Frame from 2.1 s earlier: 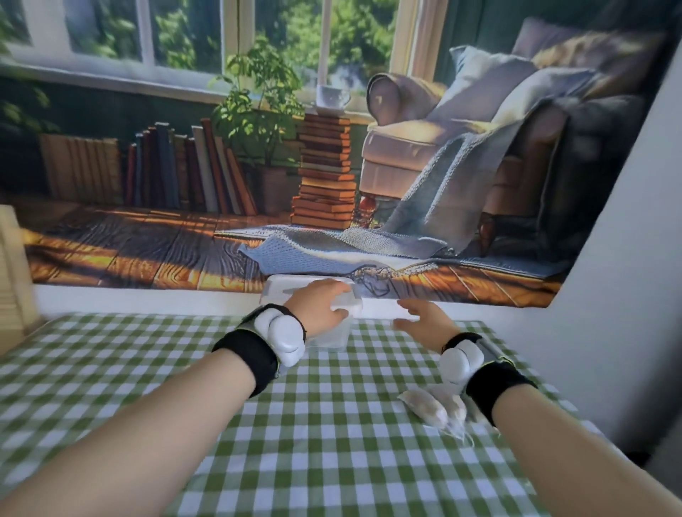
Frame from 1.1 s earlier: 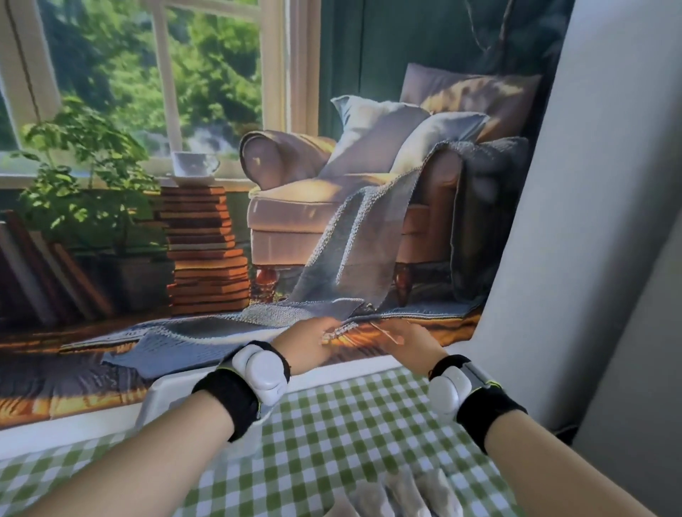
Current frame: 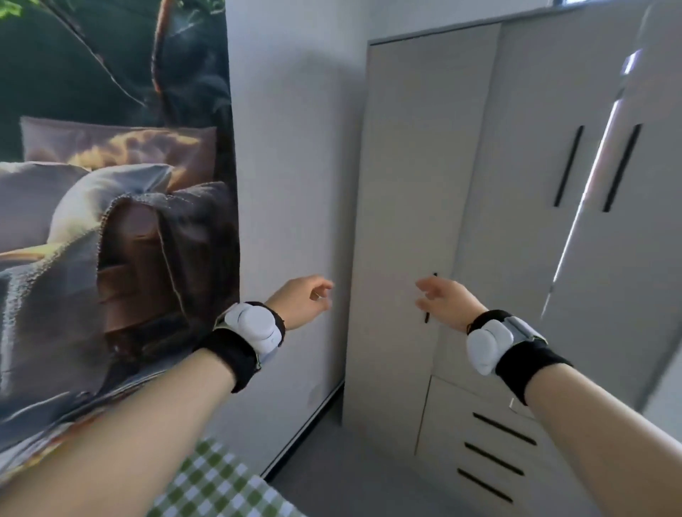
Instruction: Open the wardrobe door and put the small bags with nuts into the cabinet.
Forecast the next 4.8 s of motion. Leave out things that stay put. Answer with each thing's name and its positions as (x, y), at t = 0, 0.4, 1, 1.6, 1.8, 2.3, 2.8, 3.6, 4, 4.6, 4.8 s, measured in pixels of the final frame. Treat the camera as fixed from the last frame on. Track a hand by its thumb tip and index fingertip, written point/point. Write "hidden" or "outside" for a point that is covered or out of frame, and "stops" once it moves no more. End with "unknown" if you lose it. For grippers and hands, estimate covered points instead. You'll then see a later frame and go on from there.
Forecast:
tall light gray wardrobe door: (410, 240) (410, 240) (410, 240) (409, 235) (411, 234) (401, 232) (374, 214) (348, 206) (313, 309) stops
left hand: (329, 301)/(333, 288) (408, 274)/(410, 275) (432, 263)/(433, 262) (433, 275)/(430, 281) (432, 275)/(429, 281) (409, 276)/(406, 283) (356, 231)/(352, 229) (295, 225)/(295, 230) (284, 285)/(271, 279) outside/(178, 514) outside
right hand: (418, 301)/(416, 285) (481, 283)/(476, 274) (474, 245)/(473, 241) (460, 246)/(456, 246) (459, 246)/(456, 244) (430, 255)/(424, 253) (371, 257)/(363, 255) (364, 243)/(359, 242) (338, 281)/(334, 280) (268, 430)/(263, 429) (239, 499)/(235, 496)

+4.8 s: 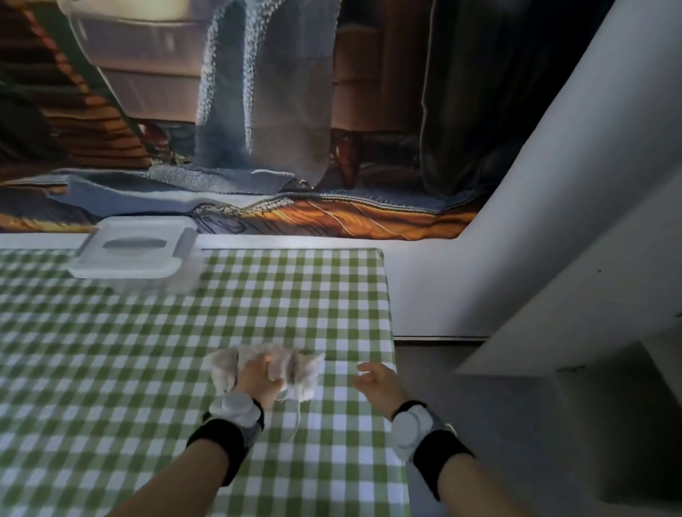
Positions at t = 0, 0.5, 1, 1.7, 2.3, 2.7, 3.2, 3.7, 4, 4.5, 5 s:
small white drawstring bag of nuts: (306, 375) (314, 370) (522, 331) hidden hidden hidden hidden outside outside outside outside
small white drawstring bag of nuts: (280, 364) (290, 365) (454, 293) outside hidden hidden hidden hidden hidden hidden outside
left hand: (283, 382)/(269, 360) (299, 380)/(283, 356) (458, 311)/(443, 279) outside unknown
right hand: (353, 379)/(356, 369) (295, 381)/(310, 373) (518, 344)/(522, 331) unknown

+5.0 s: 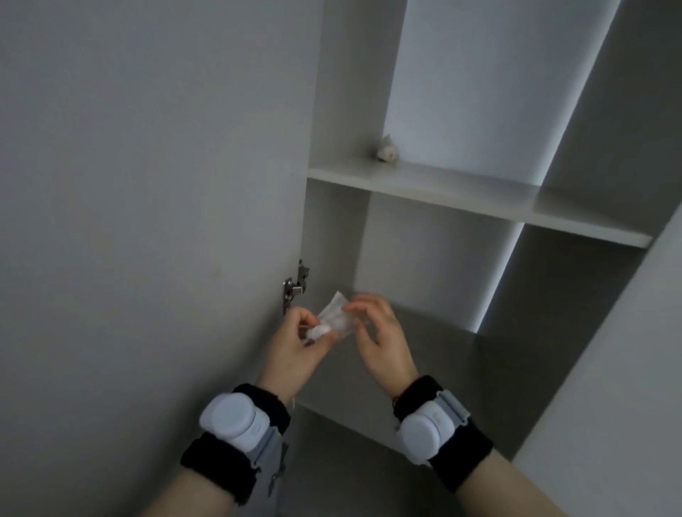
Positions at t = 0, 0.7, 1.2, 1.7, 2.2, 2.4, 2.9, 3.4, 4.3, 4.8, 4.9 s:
small white drawstring bag of nuts: (335, 318) (363, 344) (360, 342) (357, 300) (359, 296) stops
left hand: (337, 332)/(317, 333) (354, 350)/(350, 343) (345, 311)/(350, 300) (333, 298)/(340, 288) (334, 301)/(343, 293) (330, 316)/(336, 311) (312, 403)/(315, 386) outside unknown
right hand: (356, 323)/(342, 312) (363, 349)/(370, 345) (368, 350)/(365, 345) (351, 308)/(358, 302) (353, 298)/(361, 296) (356, 322)/(350, 311) (339, 398)/(330, 381) outside unknown

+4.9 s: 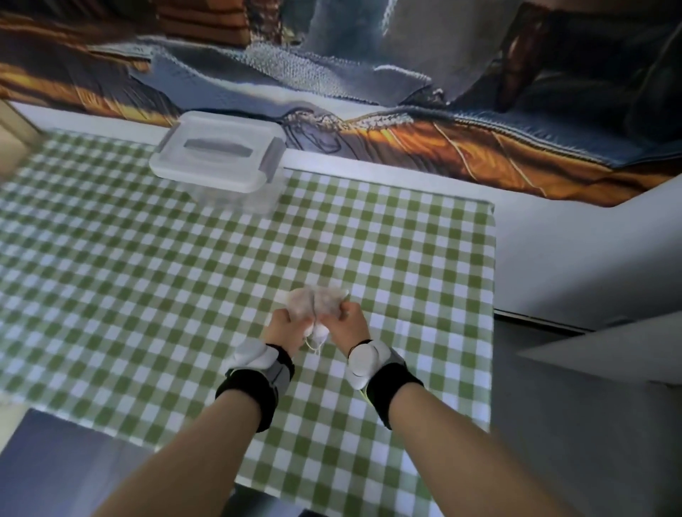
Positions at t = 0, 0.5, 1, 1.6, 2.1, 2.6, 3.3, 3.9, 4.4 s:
small white drawstring bag of nuts: (328, 304) (507, 336) outside outside outside outside outside outside outside
small white drawstring bag of nuts: (299, 305) (471, 319) outside outside outside outside outside outside outside
left hand: (315, 320)/(309, 328) (474, 347)/(479, 335) outside outside outside outside outside outside outside
right hand: (315, 308)/(326, 310) (487, 352)/(494, 337) outside outside outside outside outside outside outside

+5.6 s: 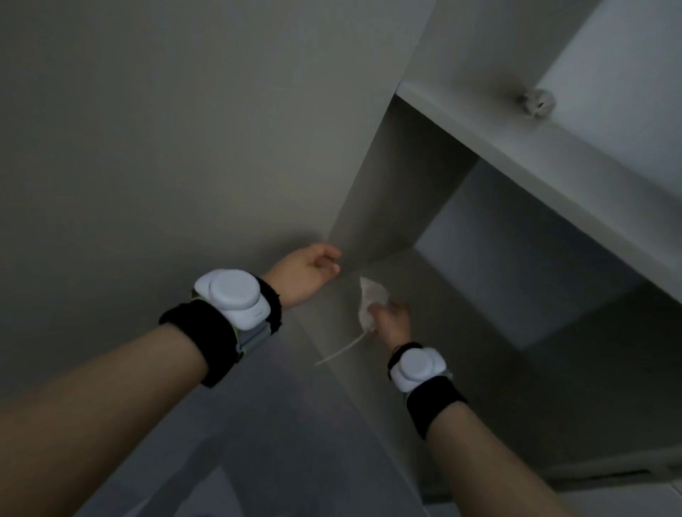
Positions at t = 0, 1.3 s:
small white drawstring bag of nuts: (372, 303) (405, 263)
left hand: (336, 264)/(342, 255) (318, 330)/(331, 311)
right hand: (368, 310)/(375, 304) (389, 280)/(401, 269)

